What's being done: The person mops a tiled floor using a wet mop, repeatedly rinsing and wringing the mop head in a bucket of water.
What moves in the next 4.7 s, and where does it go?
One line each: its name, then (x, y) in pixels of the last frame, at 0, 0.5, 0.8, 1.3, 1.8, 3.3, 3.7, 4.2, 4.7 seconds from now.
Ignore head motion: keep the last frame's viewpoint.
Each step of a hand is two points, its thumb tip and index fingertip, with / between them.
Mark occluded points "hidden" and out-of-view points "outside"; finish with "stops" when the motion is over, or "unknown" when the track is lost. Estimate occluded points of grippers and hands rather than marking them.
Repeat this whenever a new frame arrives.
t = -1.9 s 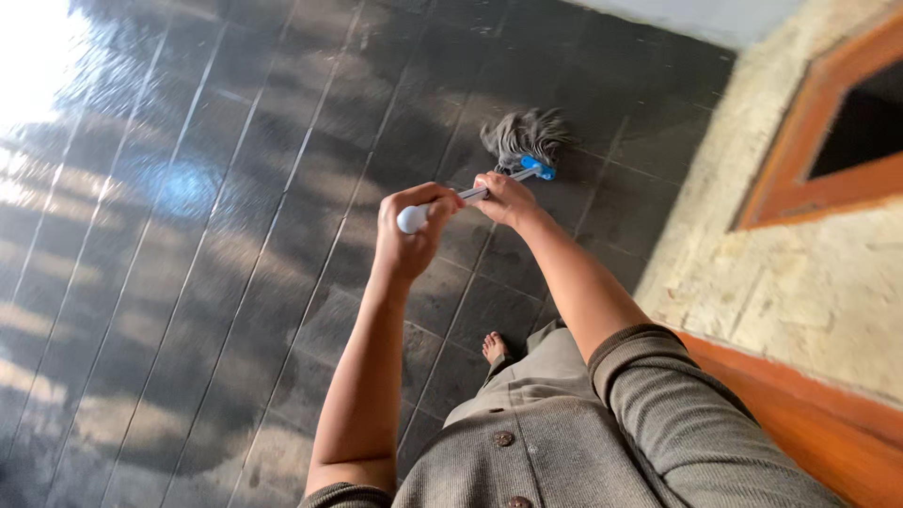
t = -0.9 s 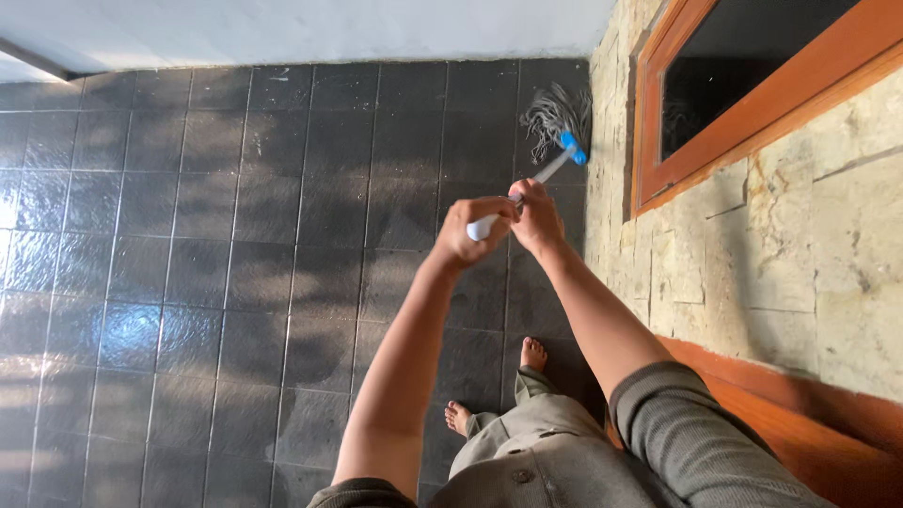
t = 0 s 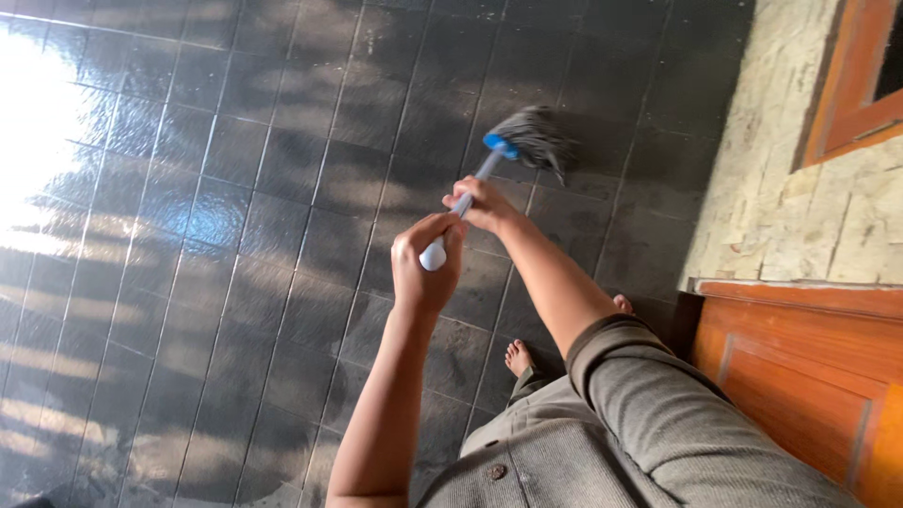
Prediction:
string mop with blue clamp and pale handle: (488, 167) (520, 200) (673, 226) (629, 208) (354, 215) (547, 323) (312, 276) (334, 305) (577, 364)
left hand: (454, 227)/(459, 224) (448, 240)/(462, 241) (609, 255)/(615, 255) (550, 263)/(559, 263) (320, 307)/(324, 305) (427, 335)/(439, 340) (213, 359)/(224, 352) (220, 373)/(243, 365) (481, 409)/(494, 405)
right hand: (445, 203)/(461, 204) (473, 221)/(476, 217) (598, 222)/(608, 226) (562, 216)/(572, 223) (354, 244)/(360, 242) (498, 296)/(512, 301) (306, 286)/(321, 286) (332, 308)/(337, 298) (540, 347)/(556, 343)

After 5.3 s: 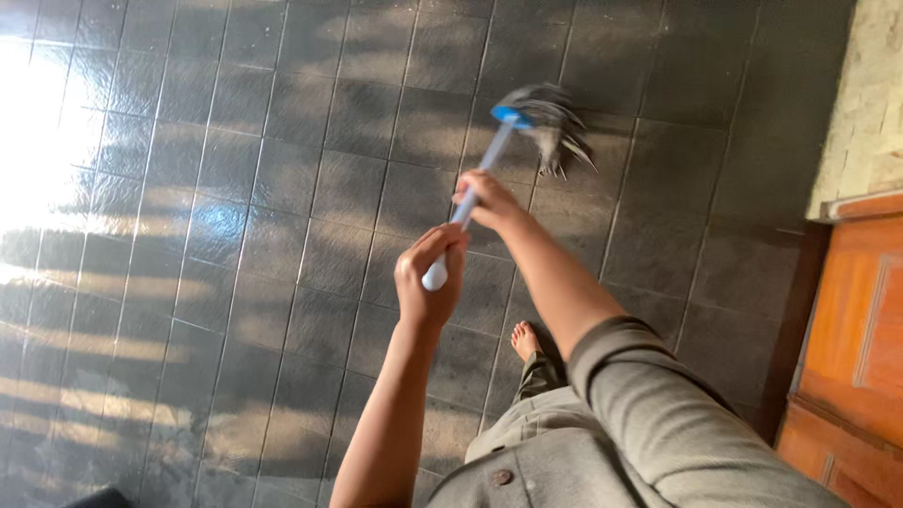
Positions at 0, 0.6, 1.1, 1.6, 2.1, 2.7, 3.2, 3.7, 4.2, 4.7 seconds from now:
string mop with blue clamp and pale handle: (491, 155) (446, 216) (809, 353) (793, 366) (437, 335) (559, 396) (852, 422) outside outside outside
orange wooden panelled door leaf: (864, 317) (864, 317) (864, 317) (864, 317) (864, 317) (864, 317) (864, 317) (864, 317) (864, 317) outside
left hand: (458, 239)/(461, 235) (408, 276)/(421, 274) (740, 396)/(740, 399) (722, 448)/(729, 445) (419, 444)/(423, 444) (489, 480)/(505, 471) outside outside outside outside
right hand: (455, 188)/(454, 186) (421, 253)/(415, 235) (688, 335)/(700, 330) (674, 339)/(695, 344) (409, 335)/(422, 335) (507, 368)/(510, 363) (739, 387)/(752, 398) (802, 392)/(814, 397) (790, 397)/(791, 410) (809, 335)/(819, 346)

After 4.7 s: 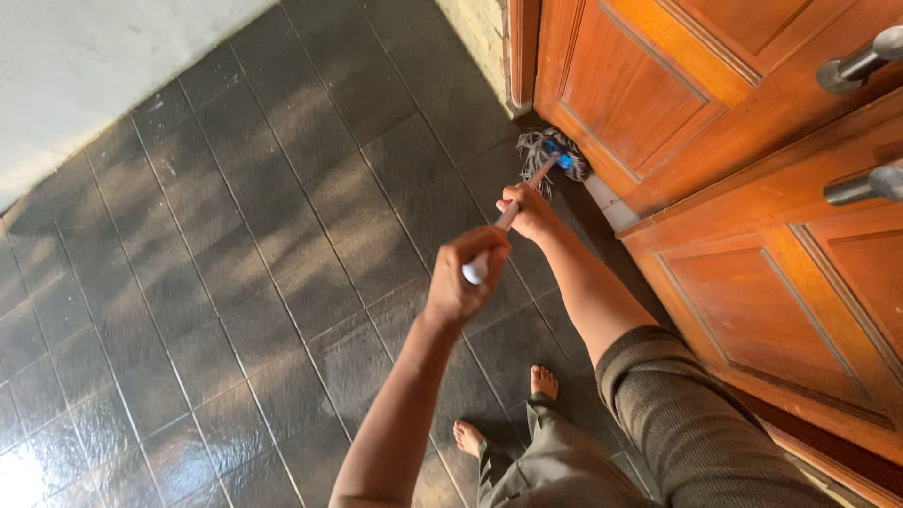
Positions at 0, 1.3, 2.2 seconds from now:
string mop with blue clamp and pale handle: (535, 181) (573, 221) (598, 258)
orange wooden panelled door leaf: (677, 78) (676, 100) (674, 98)
left hand: (499, 249)/(504, 244) (545, 309)/(548, 305) (576, 383)/(575, 373)
right hand: (499, 205)/(512, 206) (533, 239)/(548, 245) (562, 279)/(574, 287)

